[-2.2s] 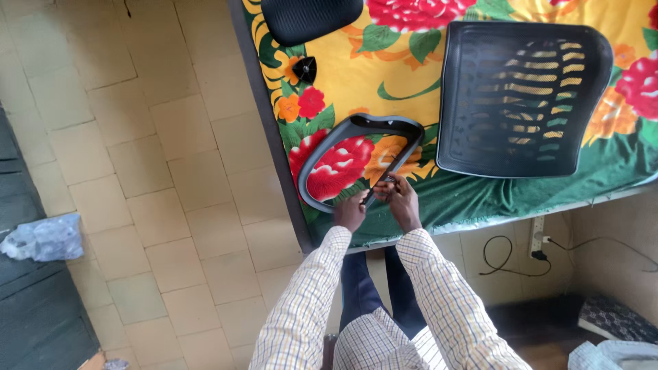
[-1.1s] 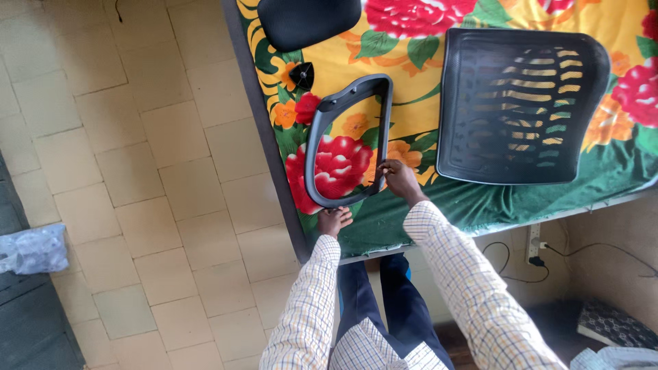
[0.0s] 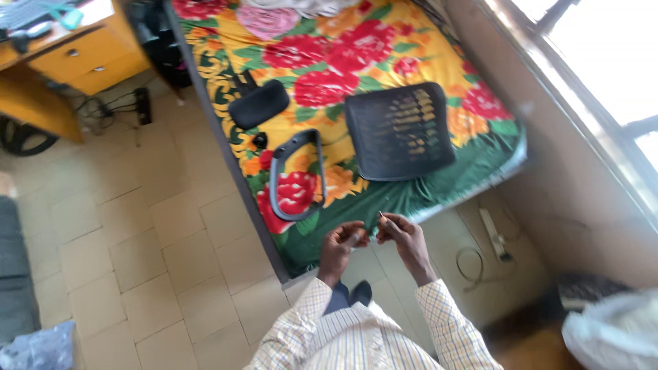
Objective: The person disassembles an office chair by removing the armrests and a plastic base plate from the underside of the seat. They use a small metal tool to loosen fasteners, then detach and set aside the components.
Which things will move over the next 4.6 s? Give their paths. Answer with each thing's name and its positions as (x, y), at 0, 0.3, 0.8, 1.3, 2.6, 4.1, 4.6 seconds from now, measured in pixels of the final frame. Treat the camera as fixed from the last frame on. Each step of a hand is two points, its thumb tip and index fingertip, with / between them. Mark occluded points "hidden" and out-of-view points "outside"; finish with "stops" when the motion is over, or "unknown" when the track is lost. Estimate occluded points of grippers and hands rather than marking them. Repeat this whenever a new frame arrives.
small metal hex key: (382, 217) (396, 269) (400, 307) outside outside outside outside
left hand: (359, 232)/(361, 224) (385, 274)/(388, 262) (389, 298)/(395, 297) (379, 369)/(386, 368) outside outside outside
right hand: (386, 219)/(379, 215) (413, 267)/(405, 263) (410, 318)/(405, 307) outside outside outside outside

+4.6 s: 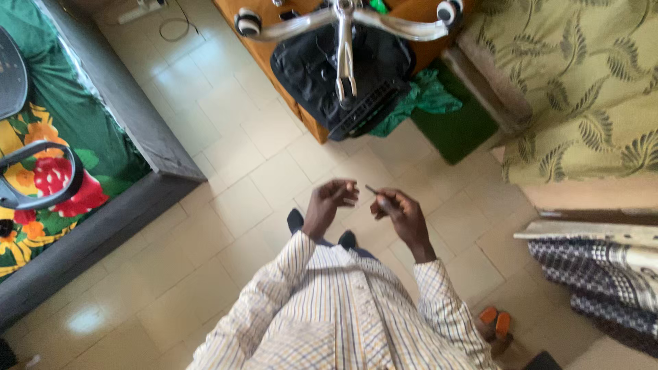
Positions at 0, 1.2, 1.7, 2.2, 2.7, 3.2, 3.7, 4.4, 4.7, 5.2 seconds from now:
small metal hex key: (373, 191) (227, 86) hidden hidden hidden hidden hidden hidden hidden hidden
left hand: (346, 184)/(354, 183) (190, 50)/(202, 55) outside outside outside (291, 42)/(296, 52) (290, 46)/(297, 53) (286, 49)/(292, 52) (285, 47)/(293, 51) (302, 42)/(305, 47)
right hand: (381, 197)/(375, 193) (234, 84)/(227, 86) (215, 16)/(214, 32) (252, 12)/(241, 17) (267, 33)/(262, 27) (284, 58)/(277, 72) (287, 61)/(286, 88) (282, 55)/(283, 89) (283, 56)/(284, 84) (282, 56)/(281, 63)

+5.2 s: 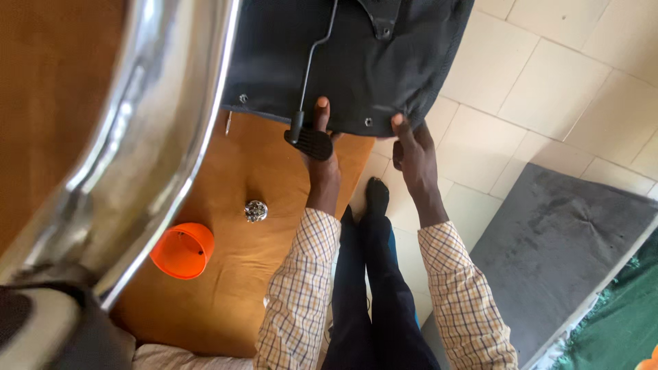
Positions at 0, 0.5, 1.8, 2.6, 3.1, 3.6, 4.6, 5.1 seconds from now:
left hand: (323, 111)/(320, 107) (320, 113)/(315, 108) outside outside unknown
right hand: (396, 114)/(394, 119) (403, 112)/(397, 124) outside outside unknown

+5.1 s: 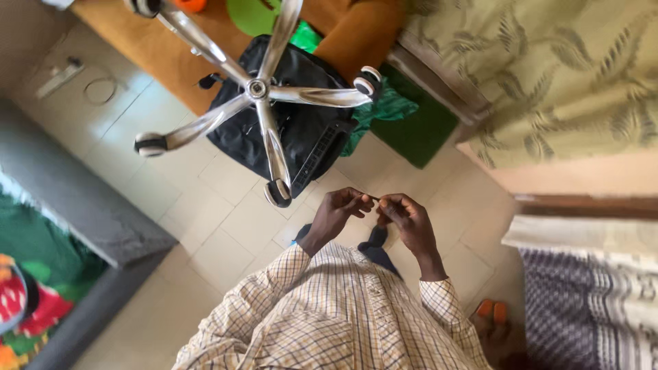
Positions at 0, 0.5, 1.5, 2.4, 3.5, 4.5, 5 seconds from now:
small metal hex key: (374, 198) (376, 182) (356, 123) (352, 66) (341, 112) (341, 111) (341, 117)
chrome five-leg chair base with casters: (257, 89) (257, 89) (257, 89) (313, 140) (318, 153) stops
left hand: (363, 197)/(366, 202) (362, 190)/(364, 183) (371, 163)/(365, 158) (342, 147)/(315, 161) (346, 121)/(342, 125) (347, 122)/(345, 126) (339, 136)/(342, 137)
right hand: (384, 201)/(380, 200) (385, 185)/(375, 181) (365, 120)/(357, 122) (358, 68)/(354, 65) (343, 108)/(340, 107) (347, 104)/(327, 101) (345, 114)/(334, 112)

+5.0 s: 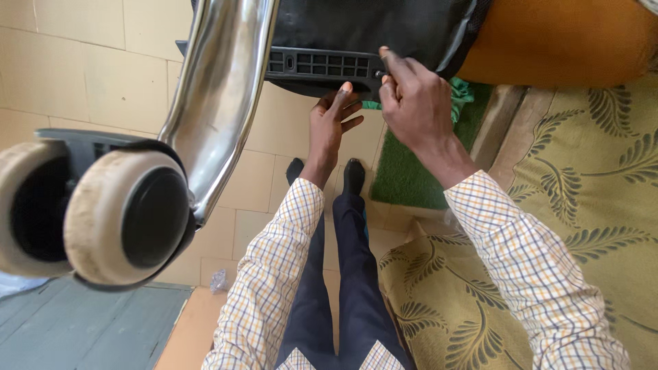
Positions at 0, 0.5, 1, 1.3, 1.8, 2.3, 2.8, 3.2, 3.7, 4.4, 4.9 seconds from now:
small metal hex key: (383, 74) (389, 80) (394, 71) (395, 69) (389, 86) (395, 69) (380, 67) (378, 89) (381, 82) (392, 75) (383, 79)
left hand: (346, 89)/(351, 93) (348, 105)/(343, 89) (369, 110)/(364, 89) (373, 116)/(365, 89) (378, 120)/(365, 90) (382, 120)/(363, 88) (382, 124)/(363, 89) (381, 126)/(361, 94) (377, 125)/(358, 92) (382, 124)/(362, 90) (385, 121)/(365, 88)
right hand: (393, 80)/(387, 53) (390, 94)/(407, 51) (419, 60)/(393, 40) (391, 76)/(401, 64) (388, 96)/(410, 62) (427, 67)/(411, 35) (387, 72)/(385, 58) (376, 87)/(359, 74) (379, 97)/(388, 61) (385, 75)/(399, 86) (408, 81)/(398, 44)

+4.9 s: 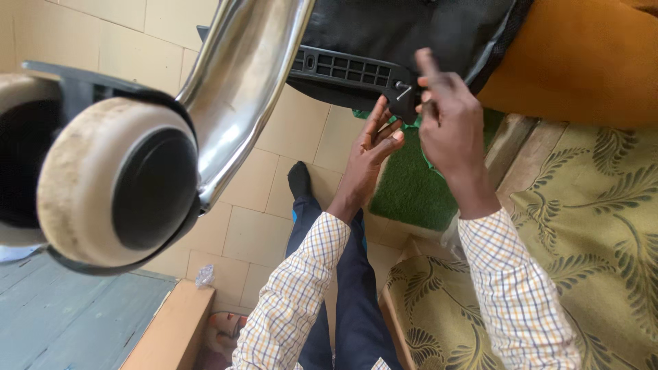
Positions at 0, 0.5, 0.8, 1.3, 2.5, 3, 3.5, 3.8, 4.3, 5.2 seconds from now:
small metal hex key: (404, 91) (405, 86) (417, 86) hidden (425, 83) (405, 93) (404, 88) (418, 85) (411, 102) (424, 89)
right hand: (429, 96)/(424, 57) (417, 94)/(406, 72) (437, 100)/(454, 48) (411, 101)/(384, 86) (413, 79)/(420, 97) (404, 111)/(448, 56) (426, 104)/(401, 75) (400, 90)/(435, 82) (434, 111)/(397, 89) (413, 91)/(436, 116)

